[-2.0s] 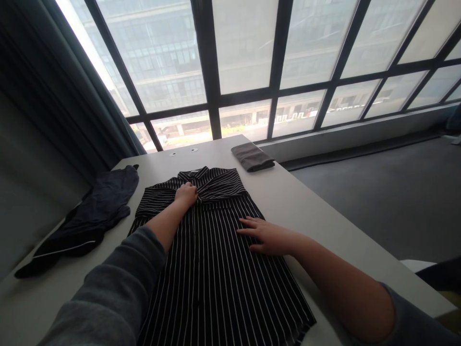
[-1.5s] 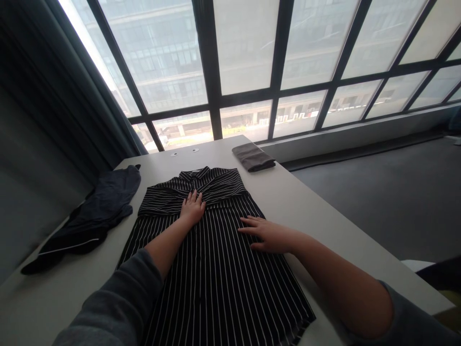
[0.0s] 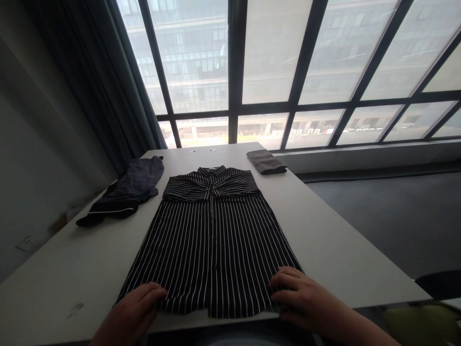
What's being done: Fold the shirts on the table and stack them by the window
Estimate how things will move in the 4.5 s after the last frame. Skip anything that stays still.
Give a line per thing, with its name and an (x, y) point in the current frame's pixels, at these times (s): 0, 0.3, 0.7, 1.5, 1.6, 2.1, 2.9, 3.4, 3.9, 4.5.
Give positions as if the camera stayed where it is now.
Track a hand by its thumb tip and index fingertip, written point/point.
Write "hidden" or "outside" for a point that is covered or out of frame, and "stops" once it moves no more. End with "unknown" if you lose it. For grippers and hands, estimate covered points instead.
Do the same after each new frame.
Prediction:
left hand: (149, 306)/(166, 293) (136, 286)/(159, 268) (128, 277)/(150, 259) (132, 300)/(138, 298) (128, 312)/(131, 317) (149, 327)/(170, 324) (206, 304)/(214, 274) (169, 292)/(174, 268) (154, 284)/(155, 263) (162, 255)/(159, 239)
right hand: (281, 309)/(272, 304) (285, 286)/(263, 277) (273, 276)/(270, 279) (280, 298)/(277, 305) (283, 309)/(282, 316) (281, 317)/(280, 318) (248, 290)/(241, 261) (253, 280)/(248, 252) (263, 275)/(259, 248) (257, 245)/(255, 224)

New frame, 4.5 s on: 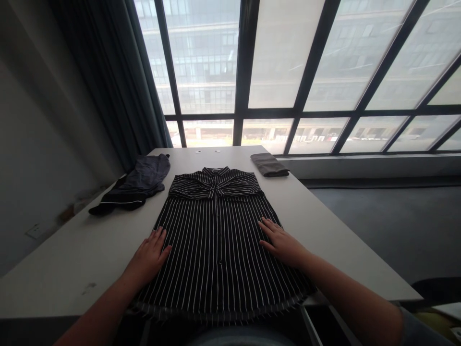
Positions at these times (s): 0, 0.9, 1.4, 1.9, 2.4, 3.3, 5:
left hand: (168, 245)/(165, 231) (130, 285)/(129, 290) (130, 288)/(131, 291) (129, 286)/(135, 287) (173, 287)/(185, 283) (168, 303)/(176, 306) (277, 281)/(289, 280)
right hand: (258, 241)/(257, 222) (186, 202)/(188, 198) (166, 193)/(170, 190) (165, 192)/(169, 189) (198, 184)/(202, 185) (188, 204)/(191, 195) unknown

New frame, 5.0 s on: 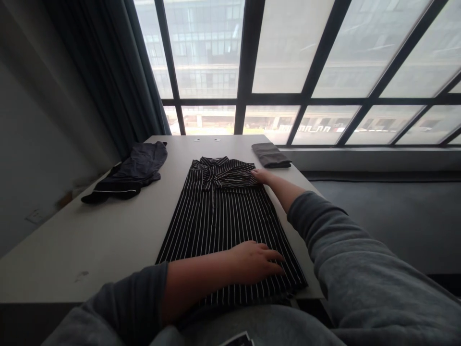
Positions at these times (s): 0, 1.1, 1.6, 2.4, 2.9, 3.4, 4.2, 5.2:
left hand: (270, 275)/(283, 274) (229, 279)/(225, 280) (229, 277)/(229, 279) (135, 294)/(165, 285) (169, 305)/(174, 277) (174, 283)/(178, 286) (182, 281)/(184, 284) (205, 199)/(204, 194)

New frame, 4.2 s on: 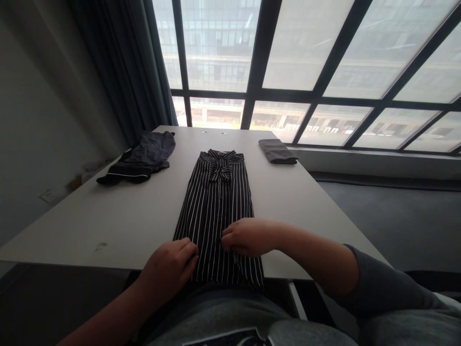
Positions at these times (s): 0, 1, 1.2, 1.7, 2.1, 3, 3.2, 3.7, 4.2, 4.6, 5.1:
black shirt with white stripes: (218, 211) (218, 215) (218, 213) (218, 213) (218, 213) (219, 213) (219, 214) (221, 203) (222, 200) stops
left hand: (193, 257)/(194, 260) (213, 188)/(212, 184) (214, 186)/(215, 179) (214, 196)/(212, 185) (215, 222)/(219, 207) (173, 269)/(186, 269) (171, 263)/(182, 258) (179, 213)/(181, 213) (190, 199)/(187, 203) (191, 201)/(190, 200) (188, 243)/(193, 240)
right hand: (234, 250)/(228, 254) (232, 182)/(232, 182) (228, 183)/(226, 182) (220, 199)/(223, 187) (227, 262)/(216, 237) (269, 277)/(250, 274) (277, 264)/(264, 257) (261, 212)/(260, 216) (256, 207)/(254, 206) (254, 205)/(253, 203) (259, 242)/(250, 239)

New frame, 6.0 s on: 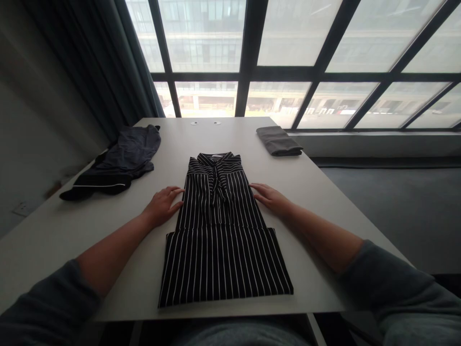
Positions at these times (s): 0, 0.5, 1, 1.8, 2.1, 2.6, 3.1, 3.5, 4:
black shirt with white stripes: (219, 225) (219, 228) (219, 221) (221, 239) (221, 239) (222, 236) stops
left hand: (182, 201)/(184, 191) (199, 164)/(191, 151) (196, 154)/(193, 146) (193, 204)/(201, 195) (192, 205)/(202, 204) (221, 194)/(221, 182) (206, 189)/(201, 178) (198, 184)/(198, 176) (194, 183)/(192, 180)
right hand: (253, 195)/(247, 185) (233, 163)/(231, 159) (236, 152)/(233, 148) (249, 199)/(238, 176) (252, 198)/(240, 202) (229, 191)/(225, 178) (234, 188)/(240, 175) (236, 187)/(238, 176) (243, 181)/(242, 176)

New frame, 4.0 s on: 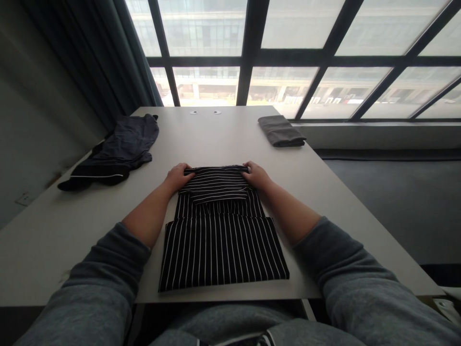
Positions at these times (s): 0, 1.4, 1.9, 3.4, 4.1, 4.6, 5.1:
black shirt with white stripes: (221, 224) (220, 251) (222, 261) (218, 212) stops
left hand: (193, 174)/(191, 171) (168, 279)/(179, 284) (169, 297)/(180, 297) (189, 191)/(186, 193) (209, 204)/(208, 189) (184, 207)/(182, 192) (161, 190)/(166, 184)
right hand: (243, 172)/(242, 167) (274, 270)/(269, 278) (277, 301)/(263, 289) (240, 176)/(245, 179) (222, 200)/(222, 186) (244, 193)/(245, 180) unknown

